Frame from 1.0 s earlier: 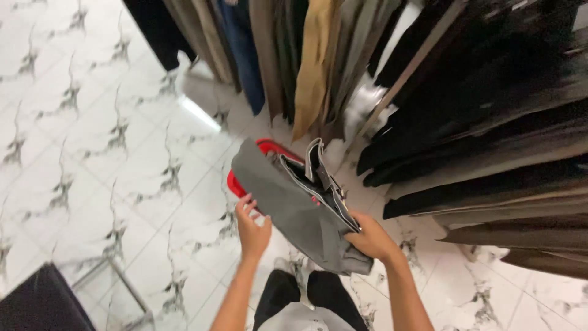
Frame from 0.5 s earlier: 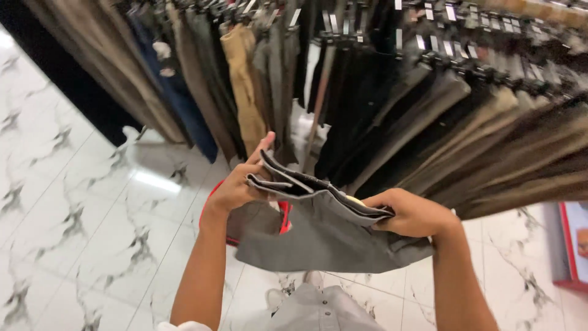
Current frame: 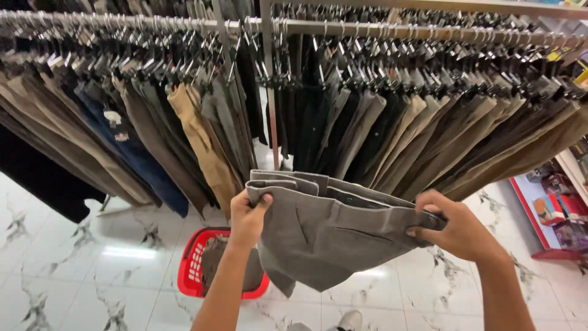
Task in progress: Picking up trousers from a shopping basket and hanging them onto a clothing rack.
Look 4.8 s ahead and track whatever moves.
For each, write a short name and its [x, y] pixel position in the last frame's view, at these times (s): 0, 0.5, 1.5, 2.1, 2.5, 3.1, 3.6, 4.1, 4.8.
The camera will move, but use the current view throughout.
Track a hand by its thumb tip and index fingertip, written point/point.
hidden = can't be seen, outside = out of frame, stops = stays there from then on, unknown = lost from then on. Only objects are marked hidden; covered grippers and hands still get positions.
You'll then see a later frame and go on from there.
light gray trousers: [329, 230] [371, 223] [396, 209] [347, 207] [327, 203] [314, 207] [331, 195] [352, 192] [310, 176]
left hand: [271, 192]/[260, 209] [321, 196]/[314, 203] [313, 182]/[318, 196] [272, 161]/[280, 175] [260, 146]/[269, 158] [257, 146]/[268, 154] [258, 146]/[268, 162] [285, 168]/[293, 188] [277, 165]/[258, 149]
right hand: [411, 231]/[418, 217] [447, 228]/[438, 196] [466, 165]/[469, 178] [403, 196]/[408, 203] [368, 198]/[388, 218] [348, 229]/[349, 227] [381, 190]/[392, 211] [416, 142]/[417, 164] [368, 156]/[366, 156]

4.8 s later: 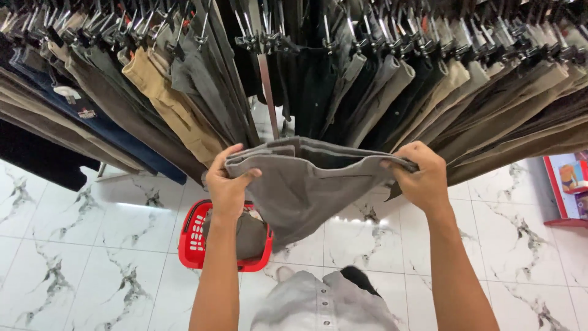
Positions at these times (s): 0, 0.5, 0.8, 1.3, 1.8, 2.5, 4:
light gray trousers: [311, 186] [320, 152] [348, 139] [379, 138] [363, 140] [393, 172] [381, 198]
left hand: [268, 170]/[244, 147] [233, 127]/[239, 131] [331, 124]/[318, 123] [346, 138]/[336, 134] [317, 177]/[318, 184] [285, 202]/[303, 199] [364, 202]/[345, 206]
right hand: [387, 160]/[385, 162] [371, 163]/[391, 140] [353, 154]/[363, 84] [365, 108]/[352, 97] [407, 95]/[389, 80] [480, 122]/[493, 113] [398, 154]/[398, 154]

